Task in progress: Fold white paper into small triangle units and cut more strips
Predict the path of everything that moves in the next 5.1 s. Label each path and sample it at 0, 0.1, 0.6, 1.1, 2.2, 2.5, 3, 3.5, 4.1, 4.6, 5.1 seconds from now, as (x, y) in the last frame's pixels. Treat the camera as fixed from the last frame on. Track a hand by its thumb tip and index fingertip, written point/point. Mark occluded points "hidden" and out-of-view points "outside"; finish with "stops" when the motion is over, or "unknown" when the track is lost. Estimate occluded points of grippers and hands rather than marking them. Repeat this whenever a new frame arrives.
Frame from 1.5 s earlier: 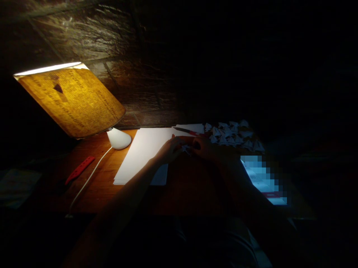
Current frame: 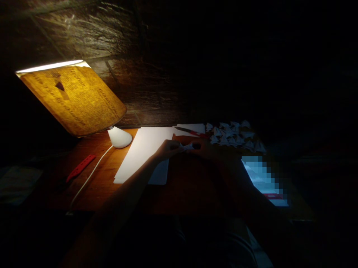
right hand: (185, 152)/(188, 151) (185, 152)/(188, 151) (185, 152)/(190, 151) (185, 152)/(190, 152) (184, 151)/(185, 150) (184, 150)/(185, 151) (184, 145)/(185, 148) (185, 144)/(187, 149) (187, 145)/(186, 147) (185, 145)/(187, 148) (181, 151)/(187, 149)

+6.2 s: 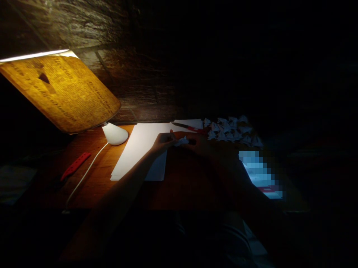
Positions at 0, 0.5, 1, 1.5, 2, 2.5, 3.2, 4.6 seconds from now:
small folded white paper: (182, 141) (182, 140) (182, 140) (183, 140) (181, 144) (180, 146) (182, 149) (182, 150)
left hand: (181, 141)/(174, 144) (181, 140)/(176, 145) (181, 140)/(176, 143) (182, 142)/(177, 144) (182, 142)/(178, 143) (181, 141)/(180, 136) (182, 147)/(184, 147) (182, 152)/(181, 150)

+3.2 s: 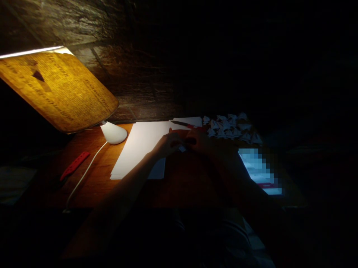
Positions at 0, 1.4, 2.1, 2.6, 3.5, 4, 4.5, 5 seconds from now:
left hand: (181, 145)/(184, 145) (182, 150)/(181, 149) (182, 149)/(181, 149) stops

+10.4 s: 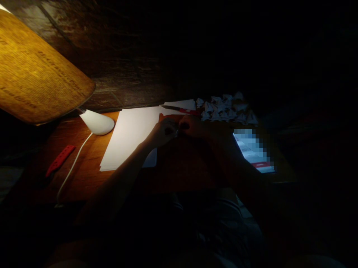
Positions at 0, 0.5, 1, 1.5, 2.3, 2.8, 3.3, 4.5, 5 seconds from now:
left hand: (175, 134)/(175, 134) (172, 137)/(180, 137) stops

